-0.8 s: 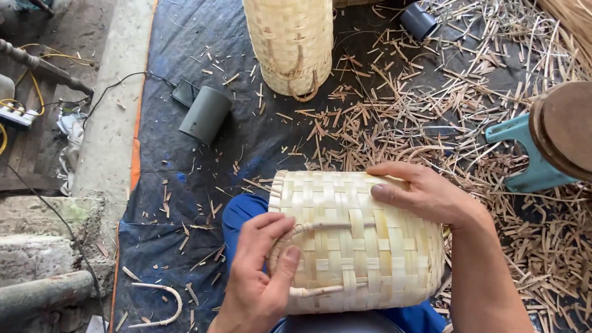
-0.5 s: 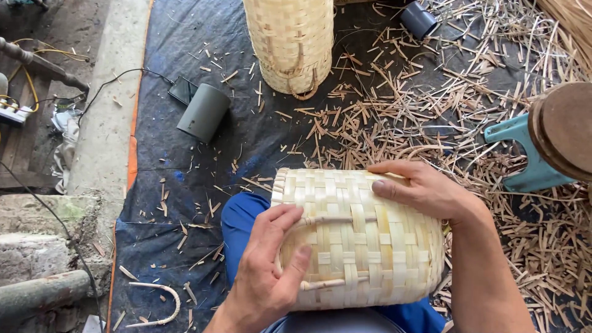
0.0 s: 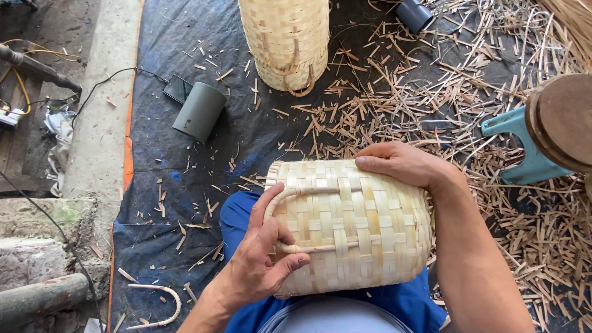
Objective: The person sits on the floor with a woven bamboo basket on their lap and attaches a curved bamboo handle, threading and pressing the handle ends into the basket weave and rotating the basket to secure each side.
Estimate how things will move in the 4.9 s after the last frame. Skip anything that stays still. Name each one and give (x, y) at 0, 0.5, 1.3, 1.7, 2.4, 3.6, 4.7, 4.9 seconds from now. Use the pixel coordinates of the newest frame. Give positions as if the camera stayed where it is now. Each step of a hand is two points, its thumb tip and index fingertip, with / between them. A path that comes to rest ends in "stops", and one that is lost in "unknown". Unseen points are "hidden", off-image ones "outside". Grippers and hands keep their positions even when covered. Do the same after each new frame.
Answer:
woven bamboo basket: (348, 227) (355, 228) (351, 239) (350, 239) (349, 236) (349, 232) (351, 239) (352, 240)
curved bamboo handle: (296, 218) (308, 243) (297, 260) (301, 258) (302, 252) (304, 253) (300, 258) (301, 260)
left hand: (307, 259)/(291, 240) (306, 286)/(258, 212) (297, 233)/(295, 219) (298, 233)/(301, 223) (309, 260)/(291, 209) (287, 300)/(247, 222) (290, 257)/(267, 225) (284, 263)/(268, 223)
right hand: (360, 163)/(357, 163) (371, 174)/(363, 167) (369, 191)/(366, 174) (363, 192)/(363, 174) (364, 186)/(362, 172) (366, 181)/(358, 171) (368, 191)/(365, 177) (365, 190)/(366, 176)

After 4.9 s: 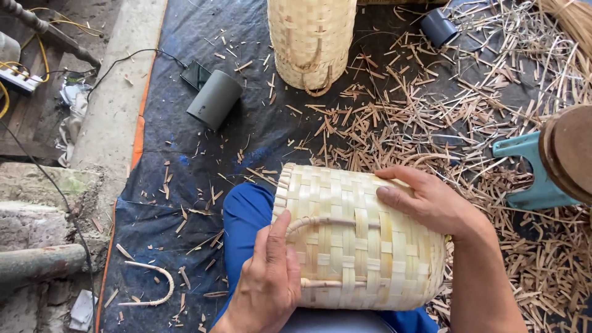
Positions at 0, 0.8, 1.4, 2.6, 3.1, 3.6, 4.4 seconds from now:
woven bamboo basket: (359, 238) (349, 233) (352, 234) (352, 239) (347, 237) (342, 236) (345, 230)
curved bamboo handle: (307, 252) (295, 238) (297, 240) (299, 257) (293, 250) (292, 253) (294, 256)
left hand: (289, 253)/(279, 211) (281, 232)/(256, 205) (278, 232)/(272, 219) (299, 229)/(301, 217) (291, 254)/(255, 204) (268, 268)/(266, 229) (257, 264)/(255, 237)
right hand: (377, 190)/(377, 177) (378, 188)/(376, 180) (380, 191)/(378, 182) (381, 204)/(382, 183) (381, 199)/(380, 183) (385, 197)/(378, 184) (419, 183)/(387, 174)

